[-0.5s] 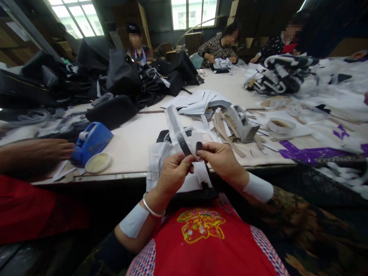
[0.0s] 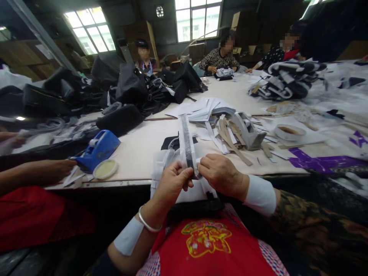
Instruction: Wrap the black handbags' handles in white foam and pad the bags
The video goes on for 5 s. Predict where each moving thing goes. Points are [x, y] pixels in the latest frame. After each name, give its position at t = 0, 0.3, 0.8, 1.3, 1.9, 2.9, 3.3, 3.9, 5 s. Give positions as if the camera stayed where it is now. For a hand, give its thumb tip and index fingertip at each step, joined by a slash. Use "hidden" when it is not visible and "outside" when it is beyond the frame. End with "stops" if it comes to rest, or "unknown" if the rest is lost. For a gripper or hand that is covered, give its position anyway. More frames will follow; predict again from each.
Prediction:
black strap in white foam sleeve: [187, 144] [191, 148] [188, 141] [178, 145] [187, 143] [185, 148] [189, 149] [189, 152] [190, 158]
left hand: [196, 168]/[190, 170] [198, 172]/[195, 178] [196, 173]/[200, 176] [192, 165]/[189, 171] [194, 170]/[195, 175] [193, 176]/[193, 179] [196, 186]/[195, 187] [192, 175]/[196, 179] [194, 181]/[196, 181]
right hand: [201, 169]/[203, 174] [200, 168]/[199, 174] [191, 167]/[196, 173] [198, 169]/[198, 175] [199, 168]/[197, 172] [193, 181]/[199, 187] [188, 179]/[191, 181] [195, 179]/[196, 183] [198, 173]/[202, 181]

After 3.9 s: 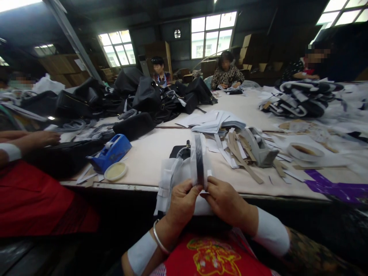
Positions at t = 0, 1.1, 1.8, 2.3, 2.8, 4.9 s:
black strap in white foam sleeve: [199, 163] [200, 170] [195, 171] [194, 178] [194, 176] [206, 180]
left hand: [202, 186]/[205, 191] [202, 194]/[204, 194] [201, 182]/[204, 185] [200, 194]/[204, 190] [195, 186]/[198, 192] [204, 198]/[208, 201]
right hand: [204, 191]/[204, 195] [208, 186]/[211, 194] [203, 193]/[202, 196] [195, 179]/[202, 185] [218, 183]/[217, 181] [202, 187]/[208, 169]

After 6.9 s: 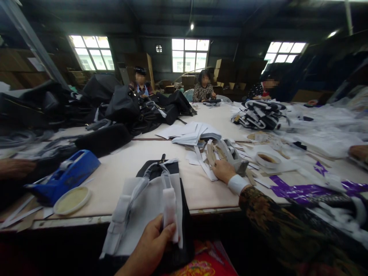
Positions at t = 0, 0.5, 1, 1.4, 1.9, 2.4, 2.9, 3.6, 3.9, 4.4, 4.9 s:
left hand: [177, 223]/[178, 229] [175, 224]/[177, 225] [176, 223]/[178, 222] [176, 221]/[178, 219] [176, 221]/[177, 223] [177, 220]/[178, 219] [177, 221]/[178, 220] [176, 221]/[178, 217] [177, 219]/[179, 216] unknown
right hand: [213, 166]/[216, 166] [208, 162]/[207, 156] [208, 163]/[207, 156] [210, 163]/[207, 156] [207, 159]/[208, 159] [208, 156]/[208, 158] [209, 157]/[208, 158] [207, 158]/[208, 158] [208, 156]/[207, 158] [215, 145]/[213, 137] [228, 140]/[229, 130]

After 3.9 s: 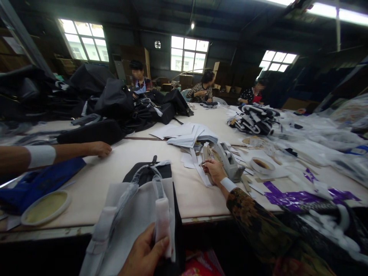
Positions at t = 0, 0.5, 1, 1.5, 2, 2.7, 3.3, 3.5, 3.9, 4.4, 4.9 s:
long brown cardboard strip: hidden [209, 152] [212, 154] [202, 178] [205, 187] [206, 194] [207, 203] [205, 221] hidden hidden hidden
small white paper strip: hidden hidden hidden hidden hidden hidden [199, 193] [194, 192] [193, 192] [185, 222] [175, 223]
right hand: [205, 159]/[204, 161] [212, 149]/[211, 140] [227, 145]/[229, 135] [206, 188]/[204, 184] [198, 177]/[196, 172] unknown

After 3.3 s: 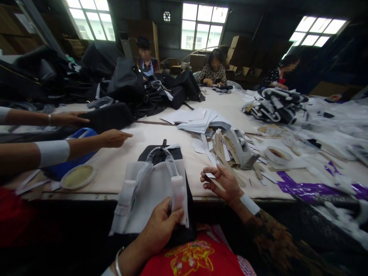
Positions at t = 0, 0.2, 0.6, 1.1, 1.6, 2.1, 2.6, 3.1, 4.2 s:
black handbag with white foam padding: [155, 192] [155, 193] [155, 195] [160, 192] [157, 191] [148, 195] [148, 199] [149, 197] [153, 191]
black strap in white foam sleeve: [178, 192] [177, 193] [177, 195] [171, 197] [179, 197] [180, 203] [181, 207] [186, 204] [179, 195]
long brown cardboard strip: [217, 185] [215, 200] hidden hidden hidden hidden hidden hidden hidden
small white paper strip: [210, 176] [205, 174] [203, 175] [196, 199] [187, 199] [183, 206] [179, 213] [175, 220] [164, 206]
left hand: [184, 210]/[184, 211] [184, 210]/[184, 211] [183, 211]/[182, 211] [182, 215]/[181, 216] [183, 218]/[184, 213] [180, 224]/[178, 226] [178, 229]/[182, 228] [183, 222]/[186, 222] [180, 215]/[182, 225]
right hand: [211, 171]/[206, 172] [204, 176]/[201, 164] [206, 175]/[207, 178] [199, 197]/[197, 201] [181, 199]/[181, 201] [175, 207]/[178, 200] [177, 230]/[179, 190] [176, 220]/[176, 205] [198, 222]/[188, 199]

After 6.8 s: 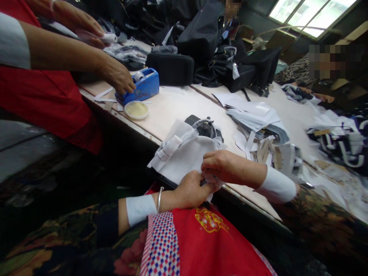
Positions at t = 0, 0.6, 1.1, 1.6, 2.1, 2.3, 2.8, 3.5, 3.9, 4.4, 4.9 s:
black handbag with white foam padding: [189, 153] [189, 153] [189, 151] [192, 153] [194, 154] [198, 156] [199, 154] [201, 155] [199, 156] stops
black strap in white foam sleeve: [212, 176] [210, 178] [211, 178] [211, 178] [221, 176] [223, 174] [218, 167] [216, 167] [219, 171] stops
small white paper strip: [207, 176] hidden hidden [205, 183] [211, 182] [213, 183] [211, 178] [211, 180] [212, 182] stops
left hand: [218, 186]/[214, 188] [218, 185]/[211, 191] [210, 185]/[210, 191] [211, 189]/[206, 194] [212, 184]/[210, 191] [213, 184]/[212, 192] [216, 181]/[212, 187] [213, 181]/[212, 186] [213, 182]/[210, 187] [210, 176]/[215, 194] [211, 180]/[216, 189]
right hand: [207, 172]/[206, 175] [209, 177]/[207, 179] [204, 179]/[207, 181] [212, 194]/[207, 185] [225, 191]/[220, 185] [220, 184]/[215, 191] [214, 180]/[217, 188] [213, 189]/[212, 195] [219, 187]/[216, 192] [216, 182]/[213, 186] [214, 183]/[211, 185]

